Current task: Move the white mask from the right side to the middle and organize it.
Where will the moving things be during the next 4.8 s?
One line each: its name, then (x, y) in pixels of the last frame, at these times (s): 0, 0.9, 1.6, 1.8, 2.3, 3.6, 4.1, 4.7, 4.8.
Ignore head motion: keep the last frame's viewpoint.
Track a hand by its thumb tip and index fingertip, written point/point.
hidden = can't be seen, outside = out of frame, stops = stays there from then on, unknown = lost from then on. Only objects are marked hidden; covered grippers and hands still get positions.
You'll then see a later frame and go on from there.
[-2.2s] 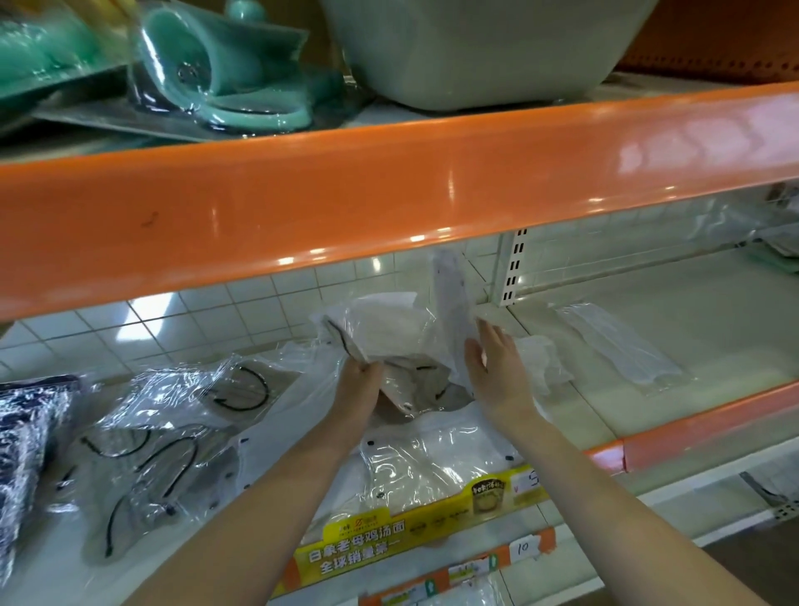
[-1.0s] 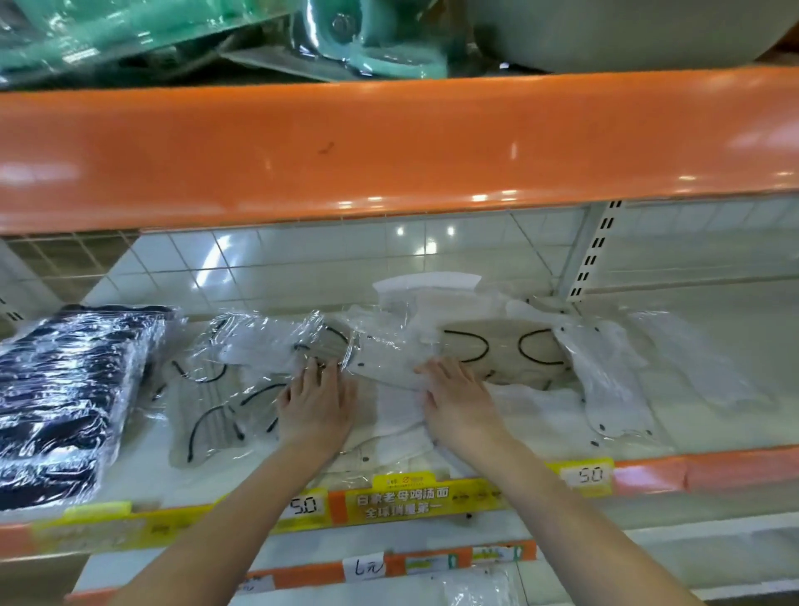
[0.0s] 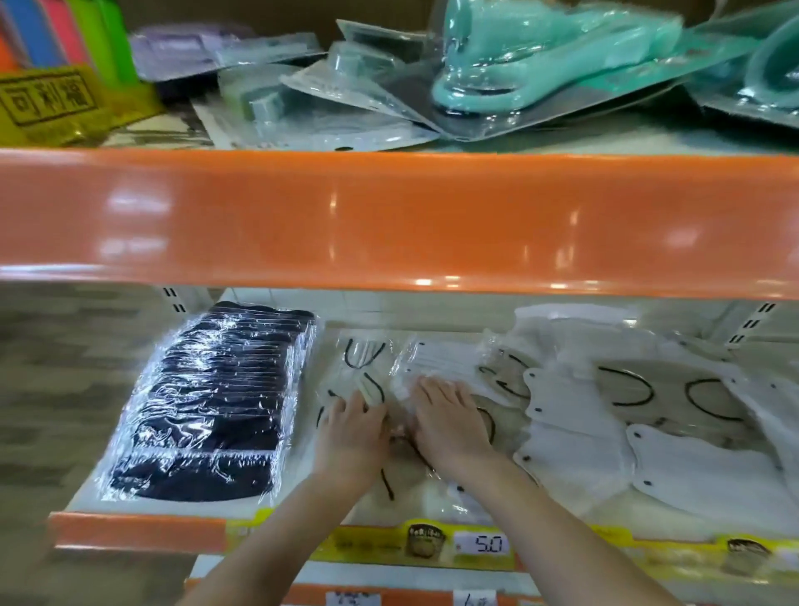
wrapped mask with black ear loops: (368, 412) (372, 419) (382, 429) (378, 427) (367, 419) (376, 374) (375, 350) stops
left hand: (390, 418)/(384, 407) (366, 420)/(370, 414) (355, 394)/(351, 372) (357, 399)/(345, 370) (361, 396)/(317, 380) (349, 345)/(360, 347) (366, 390)/(366, 382) (357, 378)/(357, 365) (362, 380)/(368, 370)
right hand: (409, 413)/(410, 376) (379, 419)/(379, 392) (449, 417)/(422, 386) (388, 421)/(388, 383) (371, 424)/(382, 388) (385, 409)/(379, 379) (377, 395)/(373, 383) (393, 373)/(393, 362) (405, 375)/(403, 367)

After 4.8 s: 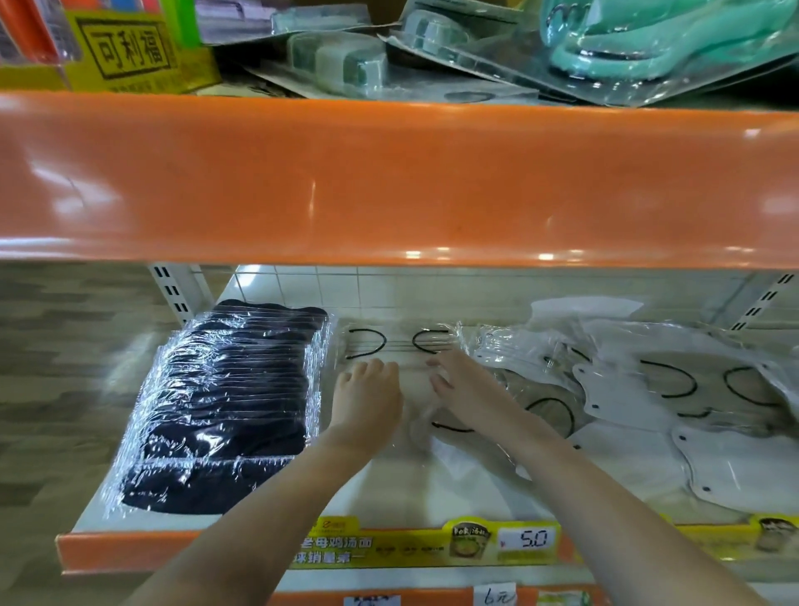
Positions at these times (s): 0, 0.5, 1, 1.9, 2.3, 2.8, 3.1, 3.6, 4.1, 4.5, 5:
wrapped mask with black ear loops: (462, 425) (471, 414) (480, 393) (423, 371) (414, 417) (408, 347) (416, 341) (401, 349) (400, 348) (407, 346) (407, 346)
wrapped mask with black ear loops: (544, 415) (544, 415) (544, 415) (544, 415) (544, 415) (544, 415) (544, 415) (544, 415) (544, 415) (544, 415) (539, 431)
left hand: (387, 378)/(391, 367) (433, 436)/(436, 432) (471, 405)/(454, 371) (388, 393)/(397, 374) (386, 399)/(408, 393) (391, 342)/(412, 328) (379, 338)/(409, 308) (409, 379)/(405, 358) (404, 377)/(398, 358) (459, 426)/(466, 421) (474, 441)/(481, 417)
right hand: (434, 371)/(429, 364) (459, 434)/(455, 394) (461, 381)/(468, 383) (452, 373)/(451, 365) (477, 409)/(454, 386) (460, 357)/(443, 340) (455, 343)/(437, 333) (442, 362)/(434, 354) (428, 369)/(421, 352) (496, 392)/(486, 372) (527, 427)/(538, 438)

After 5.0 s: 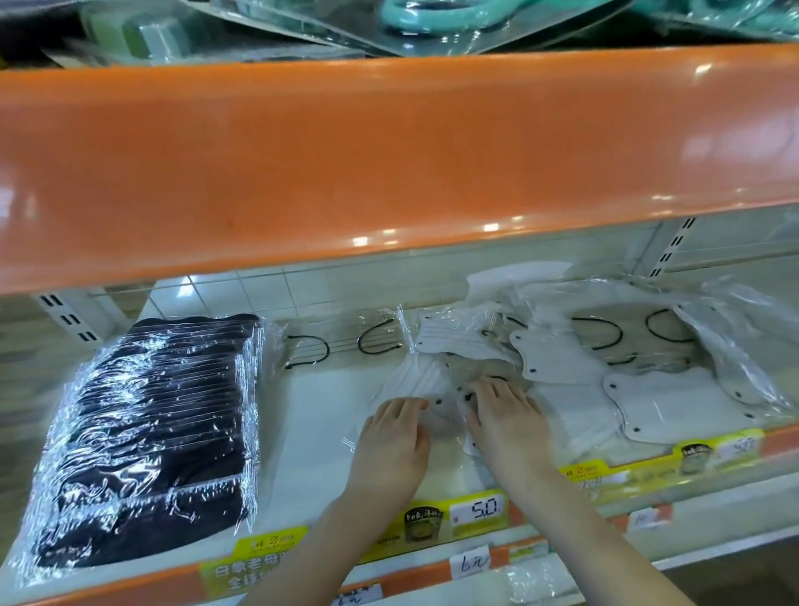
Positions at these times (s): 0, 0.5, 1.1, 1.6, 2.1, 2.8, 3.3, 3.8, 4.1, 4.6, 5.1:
wrapped mask with black ear loops: (474, 406) (467, 405) (388, 402) (369, 428) (335, 390) (361, 378) (344, 339) stops
wrapped mask with black ear loops: hidden hidden (475, 375) (475, 375) (475, 375) (475, 375) (475, 375) (475, 375) (475, 375) (475, 375) (450, 396)
left hand: (419, 425)/(427, 399) (455, 410)/(457, 383) (326, 403)/(340, 375) (314, 392)/(338, 411) (330, 406)/(334, 393) (355, 394)/(357, 366) (304, 343)/(318, 332) (336, 373)/(338, 360) (337, 373)/(329, 356) (371, 377)/(382, 361) (428, 400)/(439, 396)
right hand: (471, 401)/(484, 410) (481, 372)/(485, 380) (392, 461)/(385, 410) (440, 385)/(411, 375) (378, 412)/(366, 392) (403, 372)/(384, 362) (390, 332)/(373, 324) (383, 356)/(373, 345) (364, 366)/(364, 342) (411, 369)/(401, 353) (448, 385)/(462, 362)

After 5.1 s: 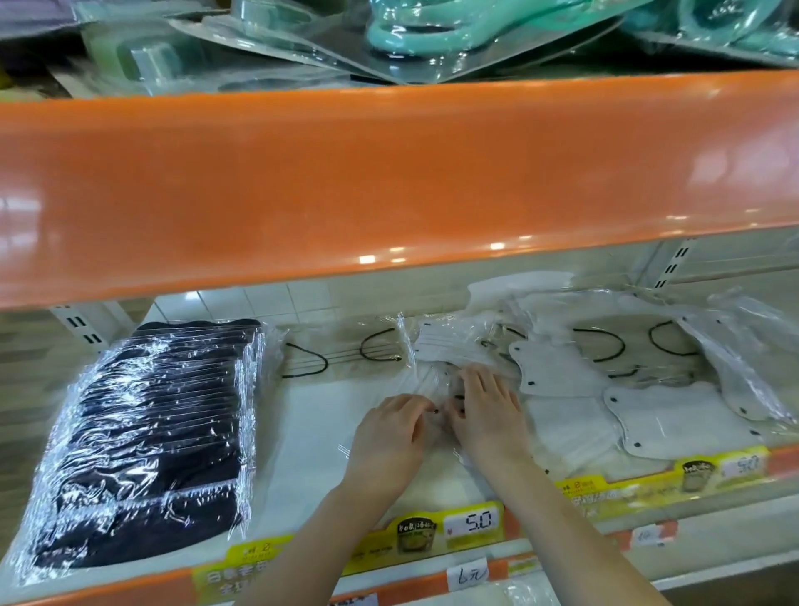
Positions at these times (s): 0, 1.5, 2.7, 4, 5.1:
wrapped mask with black ear loops: (447, 406) (384, 394) (339, 338) (321, 360) (351, 354)
left hand: (425, 410)/(437, 406) (379, 353)/(382, 337) (320, 329)/(339, 299) (341, 375)/(321, 355) (470, 408)/(484, 373)
right hand: (446, 395)/(461, 372) (424, 359)/(422, 349) (406, 321)/(378, 310) (370, 373)/(380, 348) (485, 374)/(492, 361)

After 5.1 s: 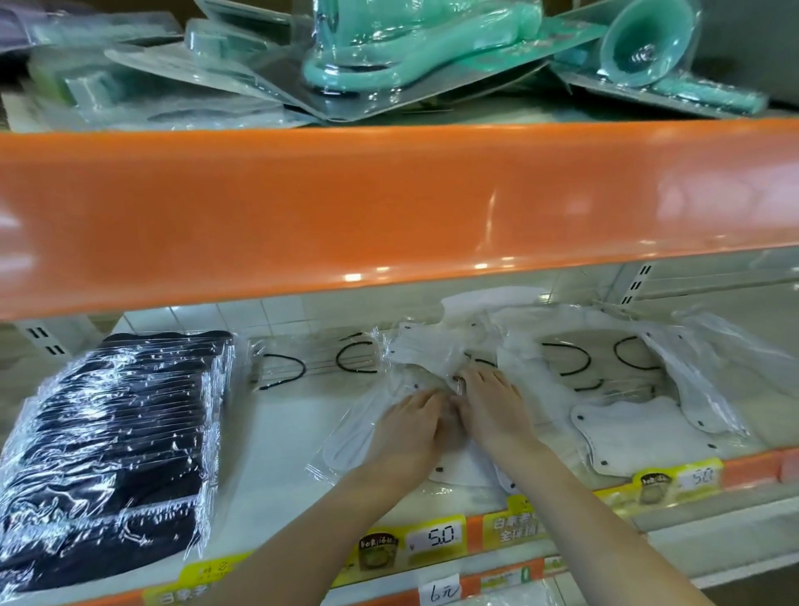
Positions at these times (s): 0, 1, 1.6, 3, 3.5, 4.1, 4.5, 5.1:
wrapped mask with black ear loops: (456, 400) (385, 359) (331, 400) (313, 345) (313, 371) stops
wrapped mask with black ear loops: hidden hidden (454, 380) (454, 380) (454, 380) (454, 380) (454, 380) (508, 382)
left hand: (437, 421)/(452, 386) (379, 375)/(391, 369) (302, 373)/(304, 350) (268, 380)/(291, 344) (292, 388)/(313, 355) (325, 385)/(321, 375) (421, 390)/(432, 373) (471, 390)/(472, 360)
right hand: (455, 387)/(462, 374) (409, 349)/(412, 325) (377, 397)/(381, 401) (366, 352)/(341, 334) (354, 380)/(339, 359) (378, 376)/(373, 367) (458, 394)/(469, 354) (492, 359)/(495, 383)

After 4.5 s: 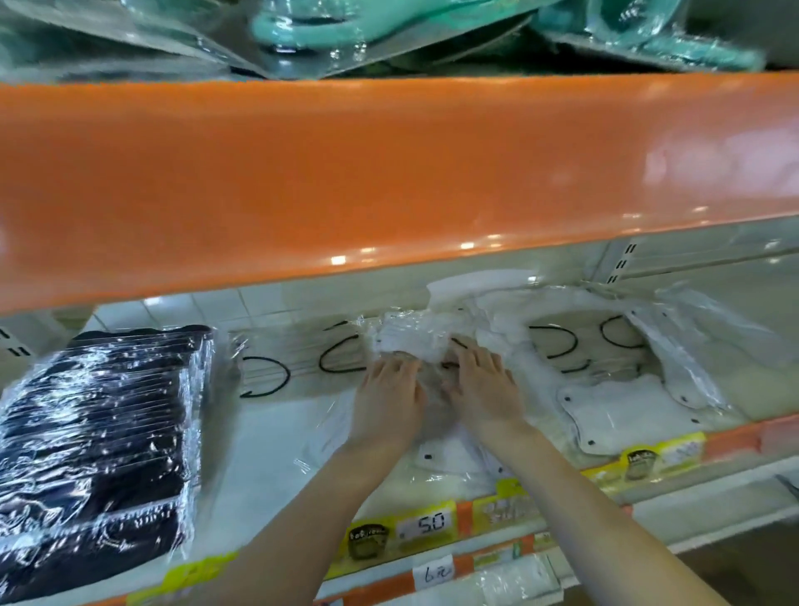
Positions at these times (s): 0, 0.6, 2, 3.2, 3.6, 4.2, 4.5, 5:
wrapped mask with black ear loops: (439, 375) (494, 368) (428, 398) (335, 359) (312, 352) (301, 371) (308, 368) (312, 368)
left hand: (410, 378)/(420, 360) (460, 376)/(460, 346) (405, 354)/(404, 353) (311, 369)/(309, 383) (276, 367)/(287, 358) (301, 407)/(285, 405) (328, 396)/(322, 393) (473, 381)/(458, 364)
right hand: (448, 380)/(457, 339) (481, 344)/(484, 368) (466, 349)/(441, 342) (395, 379)/(371, 363) (363, 368)/(339, 345) (337, 407)/(337, 384) (355, 373)/(358, 357) (478, 389)/(480, 355)

